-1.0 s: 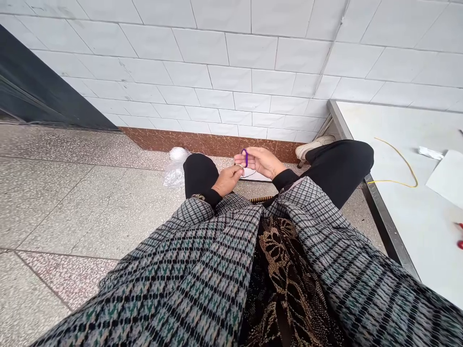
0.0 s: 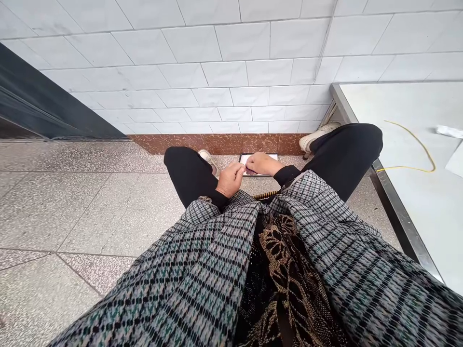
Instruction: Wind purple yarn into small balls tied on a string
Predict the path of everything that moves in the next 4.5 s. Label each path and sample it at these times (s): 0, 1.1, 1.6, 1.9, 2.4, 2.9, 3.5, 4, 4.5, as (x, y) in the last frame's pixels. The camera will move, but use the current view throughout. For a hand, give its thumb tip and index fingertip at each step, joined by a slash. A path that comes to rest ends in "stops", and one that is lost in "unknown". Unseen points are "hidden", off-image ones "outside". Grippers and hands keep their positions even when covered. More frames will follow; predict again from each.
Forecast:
purple yarn bundle: hidden (244, 156) (245, 160) (247, 158) (246, 153) (251, 151) (252, 132) (252, 118) (251, 121)
left hand: (244, 168)/(244, 174) (258, 182)/(253, 188) (248, 171)/(247, 176) (250, 173)/(248, 180) (251, 172)/(248, 178) (252, 168)/(249, 175) (253, 124)/(249, 128) stops
right hand: (246, 167)/(248, 172) (245, 155)/(245, 162) (240, 152)/(240, 157) (245, 157)/(246, 163) (245, 153)/(245, 160) (248, 145)/(246, 152) (240, 125)/(245, 134) (250, 114)/(250, 117) (249, 114)/(249, 121)

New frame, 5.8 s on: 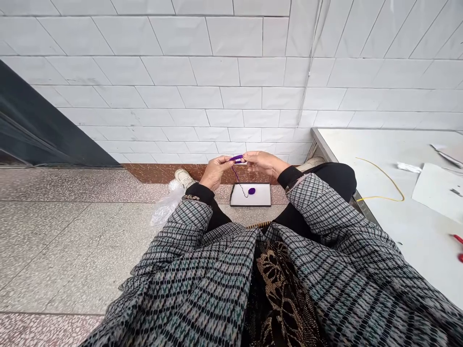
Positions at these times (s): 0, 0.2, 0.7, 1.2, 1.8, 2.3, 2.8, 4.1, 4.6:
purple yarn bundle: (237, 158) (234, 162) (234, 158) (238, 159) (240, 160) (239, 160) (239, 162) (243, 172) (247, 179)
left hand: (236, 161)/(234, 161) (230, 162)/(229, 162) (236, 161)/(236, 158) (241, 162)/(237, 156) (245, 161)/(238, 158) (244, 159)/(237, 161) (245, 162)/(238, 163) (239, 169)/(241, 173) (244, 174)/(244, 178)
right hand: (240, 157)/(242, 162) (242, 169)/(239, 171) (235, 160)/(231, 162) (237, 153)/(235, 159) (239, 155)/(239, 158) (240, 153)/(243, 154) (238, 162)/(241, 160) (241, 171)/(243, 170) (248, 177)/(248, 176)

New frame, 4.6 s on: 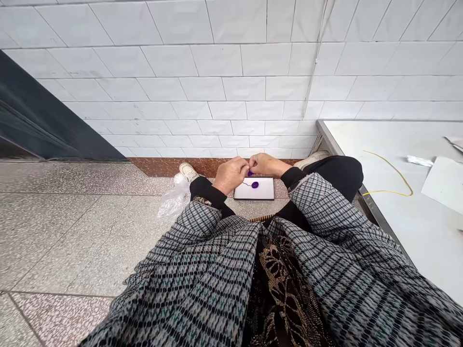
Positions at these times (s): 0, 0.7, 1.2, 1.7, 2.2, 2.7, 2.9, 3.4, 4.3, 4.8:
purple yarn bundle: (250, 173) (250, 172) (249, 156) (244, 165) (244, 168) (240, 157) (239, 159) (242, 162) (247, 162) (243, 170)
left hand: (247, 167)/(248, 172) (247, 167)/(247, 171) (256, 177)/(256, 183) (241, 165)/(244, 167) (239, 164)/(241, 165) (242, 157)/(244, 163) (239, 160)/(241, 165) (241, 164)/(241, 171) (250, 176)/(250, 181) (239, 165)/(242, 169)
right hand: (252, 171)/(251, 170) (252, 171)/(251, 169) (251, 156)/(253, 154) (242, 164)/(247, 161) (244, 168)/(246, 165) (243, 159)/(246, 158) (242, 158)/(244, 158) (241, 166)/(242, 163) (247, 163)/(248, 162) (243, 171)/(243, 169)

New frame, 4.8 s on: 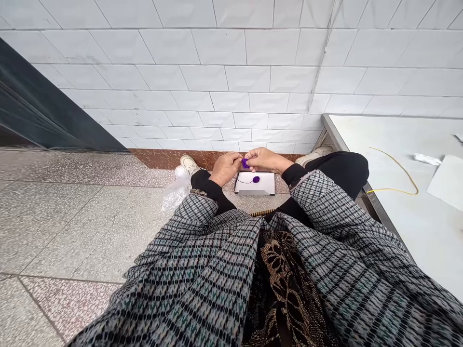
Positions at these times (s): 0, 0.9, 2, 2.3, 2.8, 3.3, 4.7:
purple yarn bundle: (245, 164) (250, 147) (245, 163) (250, 169) (250, 163) (249, 157) (242, 160)
left hand: (241, 159)/(243, 163) (253, 171)/(251, 177) (245, 171)/(246, 176) (245, 171)/(248, 175) (255, 180)/(256, 185) (254, 178)/(254, 184) (245, 166)/(243, 164)
right hand: (245, 165)/(245, 163) (249, 150)/(252, 148) (243, 166)/(244, 162) (253, 171)/(251, 169) (251, 165)/(251, 163) (250, 160)/(249, 158) (240, 160)/(244, 160)

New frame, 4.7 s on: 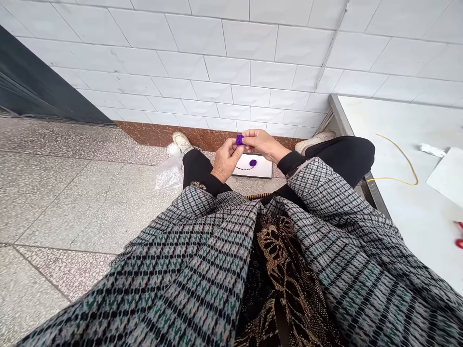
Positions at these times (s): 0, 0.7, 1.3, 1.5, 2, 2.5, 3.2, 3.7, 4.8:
purple yarn bundle: (239, 140) (238, 145) (238, 142) (244, 145) (243, 142) (245, 146) (240, 157) (241, 158) (246, 156)
left hand: (243, 147)/(241, 144) (239, 148)/(240, 152) (239, 150)/(241, 154) (246, 154)/(246, 160) (247, 158)/(246, 164) (248, 158)/(245, 164) (235, 148)/(237, 153) (236, 149)/(238, 154) (242, 154)/(244, 158)
right hand: (238, 140)/(242, 140) (239, 148)/(242, 145) (236, 145)/(241, 142) (245, 147)/(246, 143) (245, 143)/(248, 141) (245, 149)/(246, 145) (244, 159)/(242, 156) (244, 161)/(243, 157) (248, 158)/(247, 155)

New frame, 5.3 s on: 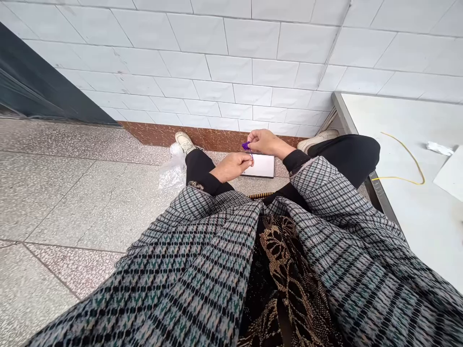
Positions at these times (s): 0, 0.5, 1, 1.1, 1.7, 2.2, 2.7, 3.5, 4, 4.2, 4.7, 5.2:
purple yarn bundle: (246, 146) (242, 141) (240, 146) (241, 147) (248, 147) (246, 140) (244, 137) (246, 140) (243, 136) (247, 138) (244, 138) (241, 146)
left hand: (252, 163)/(250, 169) (245, 148)/(245, 147) (240, 148)/(240, 152) (241, 150)/(242, 154) (245, 152)/(246, 157) (250, 158)/(250, 164) (244, 157)/(244, 162) (249, 161)/(248, 167) (242, 154)/(242, 159) (252, 163)/(248, 169) (243, 154)/(243, 159) (236, 145)/(237, 150)
right hand: (247, 148)/(249, 145) (238, 142)/(245, 141) (242, 146)/(244, 142) (241, 148)/(243, 146) (251, 150)/(249, 149) (245, 143)/(249, 140) (244, 141)/(247, 136) (245, 144)/(247, 140) (239, 141)/(243, 136) (245, 141)/(247, 133) (241, 143)/(243, 139) (241, 151)/(241, 145)

